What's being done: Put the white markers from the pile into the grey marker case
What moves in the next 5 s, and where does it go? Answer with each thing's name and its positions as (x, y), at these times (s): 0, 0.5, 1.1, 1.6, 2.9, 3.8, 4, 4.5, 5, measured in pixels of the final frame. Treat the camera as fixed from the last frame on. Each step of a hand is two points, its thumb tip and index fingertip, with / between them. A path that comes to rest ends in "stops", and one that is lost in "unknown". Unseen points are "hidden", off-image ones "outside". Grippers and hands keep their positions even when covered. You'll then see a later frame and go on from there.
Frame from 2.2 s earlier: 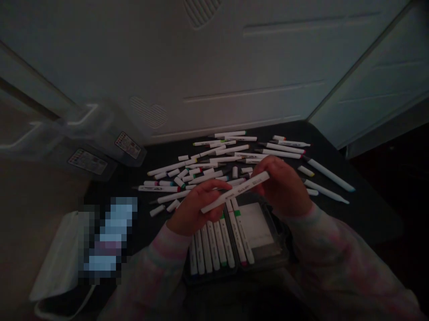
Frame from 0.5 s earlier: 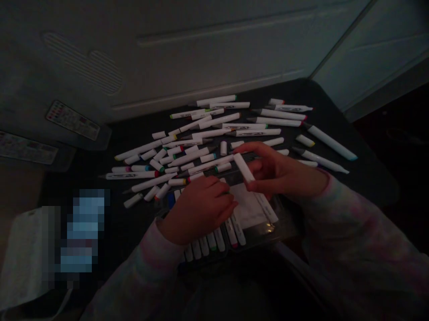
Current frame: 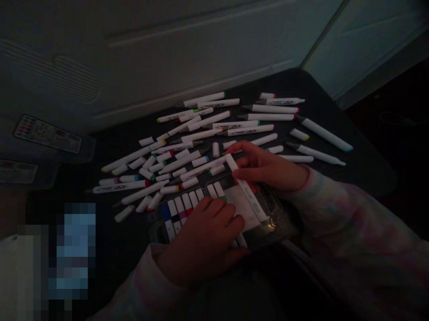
all-white marker: (247, 190) (248, 200) (243, 207) (240, 211) (238, 213) stops
left hand: (245, 252)/(239, 228) (230, 221)/(233, 217) (228, 214)/(230, 210) (228, 213)/(229, 210) (237, 236)/(238, 228) (239, 232)/(236, 227) (239, 231)/(236, 225) (239, 234)/(242, 223) (239, 235)/(242, 223)
right hand: (233, 177)/(227, 156) (235, 179)/(231, 168) (236, 185)/(234, 179) (235, 188)/(230, 184) (234, 188)/(225, 182) (231, 188)/(222, 184) stops

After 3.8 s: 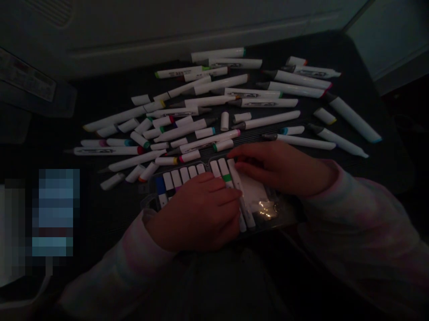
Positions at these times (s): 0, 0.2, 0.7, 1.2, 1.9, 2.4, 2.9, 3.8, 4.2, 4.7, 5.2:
left hand: (241, 214)/(237, 209) (241, 213)/(237, 207) (240, 216)/(243, 206) (239, 216)/(243, 206) (251, 226)/(252, 224) (254, 225)/(250, 223) (253, 225)/(251, 222) (254, 225)/(258, 220) (168, 156)/(177, 156) (190, 170)/(189, 171) (187, 171)/(187, 173)
right hand: (238, 167)/(227, 162) (238, 167)/(227, 163) (238, 167)/(227, 162) (240, 166)/(226, 162) (238, 168)/(225, 163) (239, 165)/(225, 161) (241, 161)/(227, 160) (242, 161)/(229, 160) (243, 160)/(229, 160) (243, 167)/(230, 161) (242, 168)/(229, 161)

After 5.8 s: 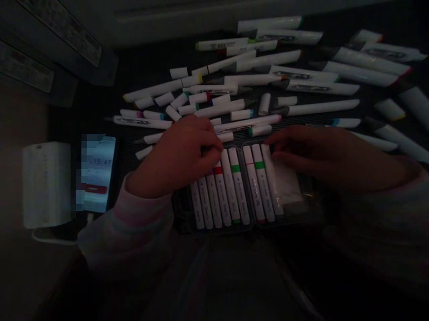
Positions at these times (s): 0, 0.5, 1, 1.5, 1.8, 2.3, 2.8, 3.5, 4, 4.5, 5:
white marker with green end: (231, 186) (231, 186) (231, 186) (231, 186) (231, 186) (231, 186) (230, 191) (212, 200) (202, 210) (198, 210) (202, 203)
left hand: (218, 150)/(221, 155) (218, 151)/(221, 156) (217, 151)/(219, 155) (220, 153)/(221, 157) (224, 155)/(221, 159) (227, 161)/(222, 160) (236, 166)/(229, 163) (223, 151)/(223, 152) (222, 172)/(228, 167) (221, 178)/(230, 172) (222, 168)/(226, 162)
right hand: (275, 156)/(263, 150) (276, 158)/(263, 149) (273, 180)/(257, 149) (267, 181)/(255, 148) (266, 181)/(255, 148) (264, 181)/(255, 147) (262, 181)/(254, 148) (253, 166)/(251, 146) (256, 154)/(252, 146) (252, 154)/(252, 143) (253, 157)/(254, 143)

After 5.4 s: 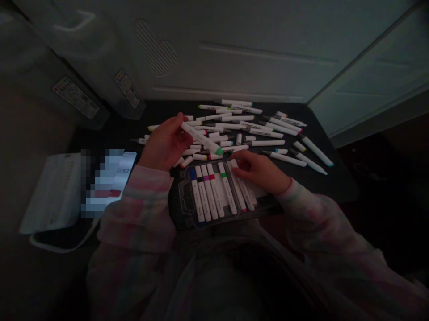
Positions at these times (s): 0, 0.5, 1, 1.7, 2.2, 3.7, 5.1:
white marker with green end: (202, 139) (191, 148) (183, 152) (185, 151) (185, 151) (253, 164) (243, 183)
white marker with green band: (243, 185) (233, 181) (229, 188) (227, 186) (227, 185) (235, 196) (235, 196)
left hand: (182, 115)/(186, 120) (181, 113)/(187, 119) (187, 118)/(193, 121) (190, 119)/(196, 122) (189, 117)/(195, 122) (220, 140)/(221, 140) (234, 182)/(234, 182)
right hand: (234, 171)/(230, 160) (222, 159)/(219, 152) (220, 166)/(215, 163) (223, 187)/(215, 166) (222, 188)/(213, 170) (247, 145)/(238, 135) (238, 164)/(233, 162)

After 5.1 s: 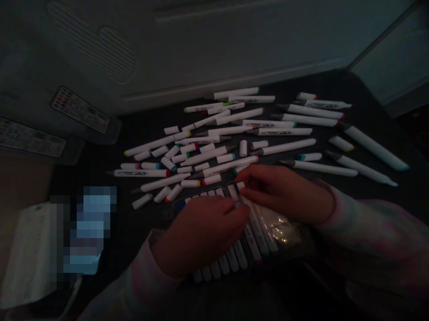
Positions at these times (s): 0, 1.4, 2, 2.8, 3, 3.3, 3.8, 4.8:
left hand: (241, 221)/(241, 218) (251, 237)/(255, 225) (241, 219)/(240, 215) (224, 211)/(230, 206) unknown
right hand: (243, 193)/(237, 189) (252, 187)/(244, 179) (252, 186)/(239, 186) (250, 190)/(238, 187) (248, 195)/(234, 186) (248, 196)/(233, 185) (249, 196)/(234, 185) (252, 196)/(234, 180)

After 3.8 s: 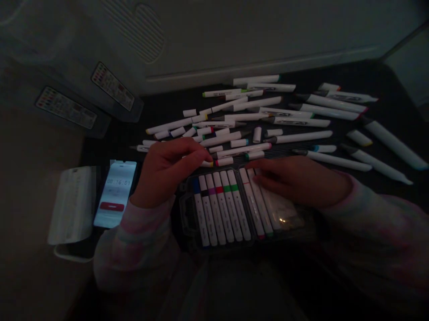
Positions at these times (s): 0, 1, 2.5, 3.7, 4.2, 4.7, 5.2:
right hand: (258, 179)/(244, 168) (261, 179)/(245, 163) (264, 170)/(251, 168) (265, 172)/(260, 170) (267, 171)/(262, 172) (269, 164)/(259, 164) (251, 174)/(244, 173)

